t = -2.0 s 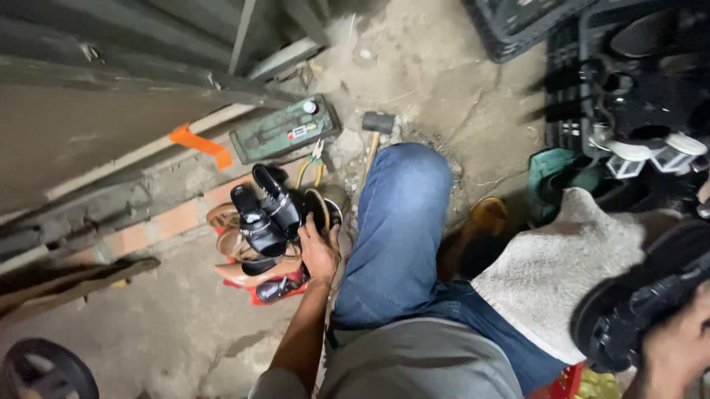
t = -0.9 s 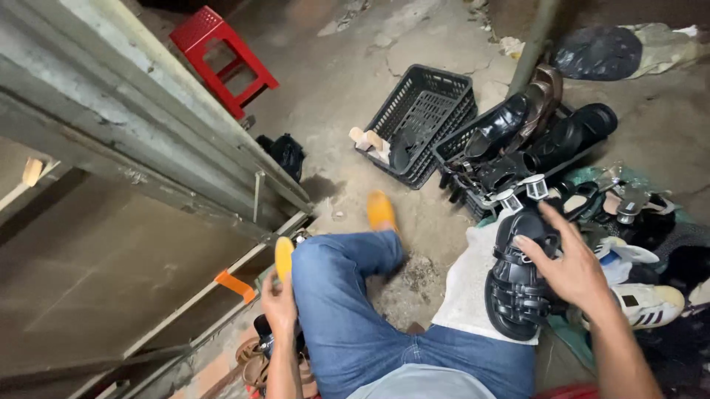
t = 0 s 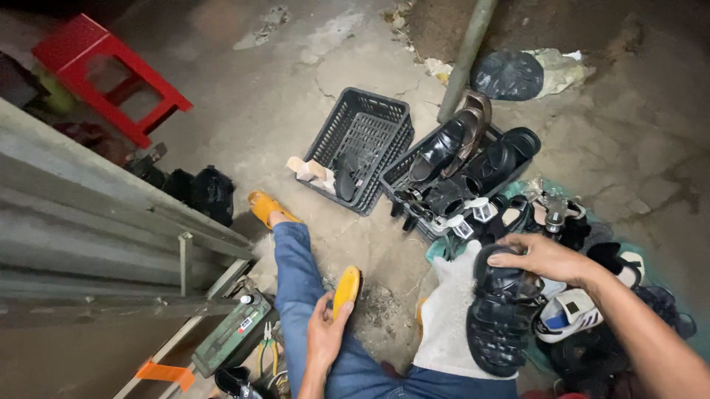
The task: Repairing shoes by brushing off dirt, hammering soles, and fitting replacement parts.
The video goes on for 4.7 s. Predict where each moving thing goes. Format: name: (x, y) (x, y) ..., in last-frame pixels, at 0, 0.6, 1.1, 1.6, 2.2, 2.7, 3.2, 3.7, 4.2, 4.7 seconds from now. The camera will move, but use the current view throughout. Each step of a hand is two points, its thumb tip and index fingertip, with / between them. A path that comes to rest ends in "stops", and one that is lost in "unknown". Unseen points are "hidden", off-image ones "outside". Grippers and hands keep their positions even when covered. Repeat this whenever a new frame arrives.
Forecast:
yellow wooden shoe brush: (346, 290) (438, 284) (519, 363) (458, 295) (470, 279) (448, 275) (446, 282) (468, 278) (484, 296) (433, 254)
black strappy platform sandal: (501, 309) (511, 309) (493, 301) (512, 335) (521, 303) (503, 308) (494, 295) (502, 299) (480, 289) (489, 293)
left hand: (349, 305)/(338, 293) (442, 302)/(426, 270) (512, 394)/(503, 339) (456, 322)/(440, 280) (462, 304)/(457, 265) (444, 298)/(439, 278) (441, 304)/(436, 272) (470, 299)/(461, 286) (484, 319)/(479, 293) (431, 277)/(423, 249)
right hand: (491, 259)/(492, 259) (507, 330)/(535, 287) (510, 362)/(537, 323) (508, 373)/(540, 331) (527, 345)/(565, 316) (533, 317)/(543, 299) (539, 309)/(543, 293) (534, 307)/(538, 289) (541, 311)/(540, 298) (532, 306)/(516, 301)

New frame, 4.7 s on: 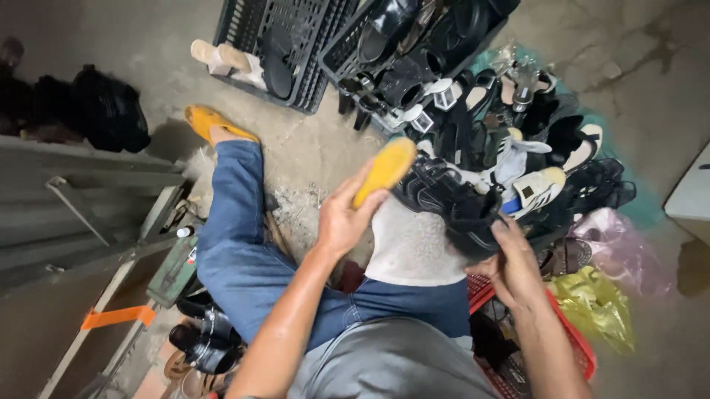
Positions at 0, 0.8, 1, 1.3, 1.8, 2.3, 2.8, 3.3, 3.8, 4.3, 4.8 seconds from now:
yellow wooden shoe brush: (385, 171) (377, 168) (382, 172) (404, 190) (464, 265) (405, 231) (425, 224) (443, 243) (431, 242) (417, 224) (426, 218)
black strappy platform sandal: (449, 205) (461, 217) (461, 217) (458, 209) (449, 188) (447, 193) (434, 189) (430, 182) (427, 187) (447, 186) (447, 186)
left hand: (384, 199)/(373, 166) (372, 186)/(369, 161) (365, 185)/(370, 166) (407, 215)/(394, 181) (457, 291)/(459, 249) (400, 253)/(394, 213) (419, 249)/(421, 217) (436, 265)/(439, 227) (426, 269)/(422, 234) (403, 247)/(401, 216) (411, 247)/(414, 226)
right hand: (494, 218)/(477, 210) (511, 231)/(480, 254) (508, 243)/(491, 245) (490, 229)/(452, 241) (482, 217)/(445, 219) (448, 257)/(487, 213) (442, 256)/(468, 204) (436, 250)/(465, 199) (438, 253)/(460, 200) (446, 244)/(463, 211) (428, 253)/(485, 204)

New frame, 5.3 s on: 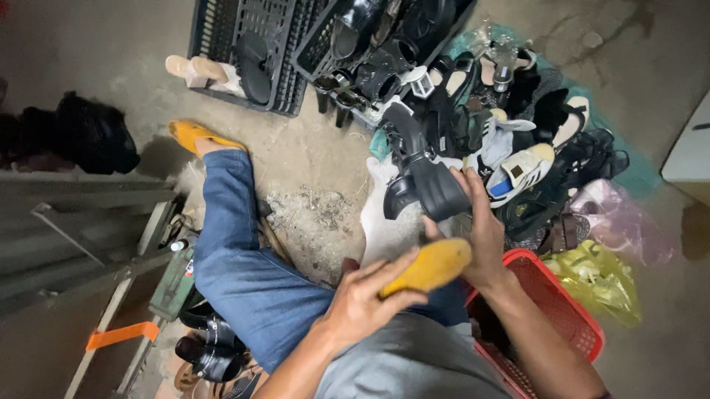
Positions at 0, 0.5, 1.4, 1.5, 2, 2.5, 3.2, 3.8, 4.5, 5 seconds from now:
yellow wooden shoe brush: (427, 268) (410, 213) (387, 176) (395, 180) (408, 186) (413, 193) (385, 184) (476, 250) (390, 184) (399, 180)
black strappy platform sandal: (419, 166) (414, 166) (438, 209) (440, 212) (426, 208) (427, 208) (438, 187) (457, 208) (470, 213) (484, 206)
left hand: (424, 303)/(413, 250) (408, 244)/(403, 205) (381, 205)/(372, 165) (393, 210)/(382, 170) (409, 212)/(396, 174) (411, 222)/(398, 186) (391, 221)/(363, 169) (456, 284)/(448, 234) (390, 205)/(374, 170) (395, 204)/(385, 167)
right hand: (423, 224)/(469, 170) (423, 232)/(465, 182) (467, 261)/(485, 212) (455, 244)/(482, 185) (416, 195)/(428, 162) (417, 185)/(428, 148) (432, 180)/(445, 156) (489, 264)/(498, 215) (493, 257)/(502, 208) (512, 240)/(514, 207)

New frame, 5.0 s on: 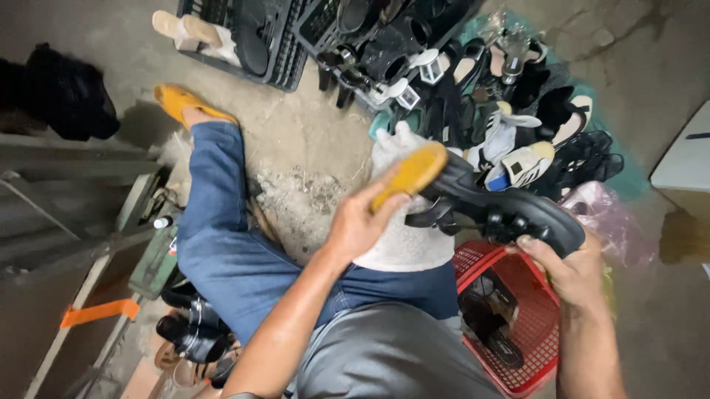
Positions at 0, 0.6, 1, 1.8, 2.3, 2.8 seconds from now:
yellow wooden shoe brush: (410, 175) (414, 198) (305, 227) outside outside outside
black strappy platform sandal: (494, 207) (486, 206) (407, 238) (189, 319) (158, 369) (163, 362)
left hand: (404, 200)/(396, 160) (401, 226)/(400, 199) (337, 266)/(319, 226) (146, 389)/(174, 393) outside/(184, 394) (173, 385)/(188, 382)
right hand: (520, 244)/(524, 211) (522, 218)/(509, 197) (469, 232)/(447, 205) (368, 288)/(358, 251) (353, 290)/(340, 253) (346, 314)/(335, 277)

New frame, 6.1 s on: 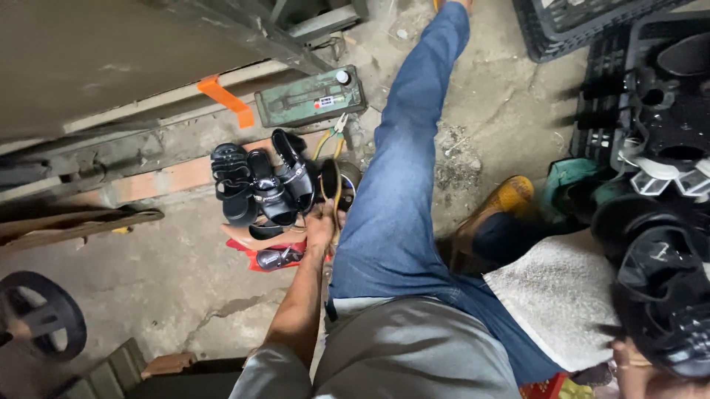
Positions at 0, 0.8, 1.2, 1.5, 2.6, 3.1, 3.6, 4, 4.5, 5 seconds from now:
black strappy platform sandal: (657, 283) (665, 286) (647, 250) (649, 268) (687, 360) (704, 341) outside (690, 336) (687, 363) outside
rubber mallet with wooden handle: hidden (391, 110) (393, 115) (382, 107) (500, 256) (557, 309) (606, 338) (595, 310) (582, 299) (627, 319)
left hand: (333, 202)/(339, 209) (374, 170)/(375, 182) (378, 163)/(373, 173) (392, 159)/(393, 161) (526, 323)/(533, 307) (585, 351)/(567, 357) (618, 375)/(579, 373) (600, 343)/(562, 346) (593, 338)/(561, 339) (639, 359)/(657, 331)
right hand: outside (644, 326)/(703, 336) (671, 298)/(672, 286) outside/(646, 349) (597, 346)/(658, 345) (593, 341)/(669, 348) (604, 350)/(665, 336) (590, 336)/(650, 325) (583, 362)/(646, 351) (615, 335)/(692, 326)

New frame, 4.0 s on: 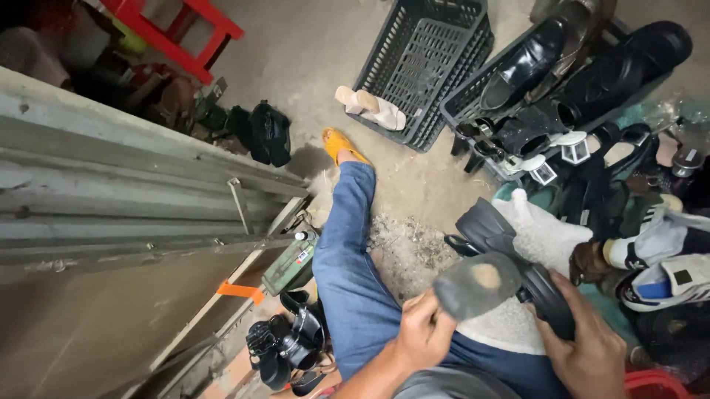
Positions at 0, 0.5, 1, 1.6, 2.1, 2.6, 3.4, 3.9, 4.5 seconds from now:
black strappy platform sandal: (516, 264) (530, 283) (525, 260) (528, 267) (524, 261) (536, 262) (529, 266) (540, 276) (531, 292)
rubber mallet with wooden handle: (475, 286) (464, 284) (500, 279) (477, 258) (471, 247) (482, 254) (438, 231) (471, 259) (458, 272)
left hand: (451, 303)/(438, 322) (446, 302)/(437, 317) (476, 298)/(480, 273) (460, 281)/(465, 287) (461, 264)/(451, 286) (468, 274)/(470, 289) (431, 242)/(445, 249) (460, 269)/(478, 280) (435, 298)/(422, 318)
right hand: (536, 315)/(556, 276) (557, 344)/(574, 299) (531, 299)/(550, 257) (542, 303)/(560, 259) (545, 301)/(546, 245) (536, 319)/(546, 246) (516, 269)/(533, 240) (515, 273)/(536, 246) (505, 324)/(568, 288)

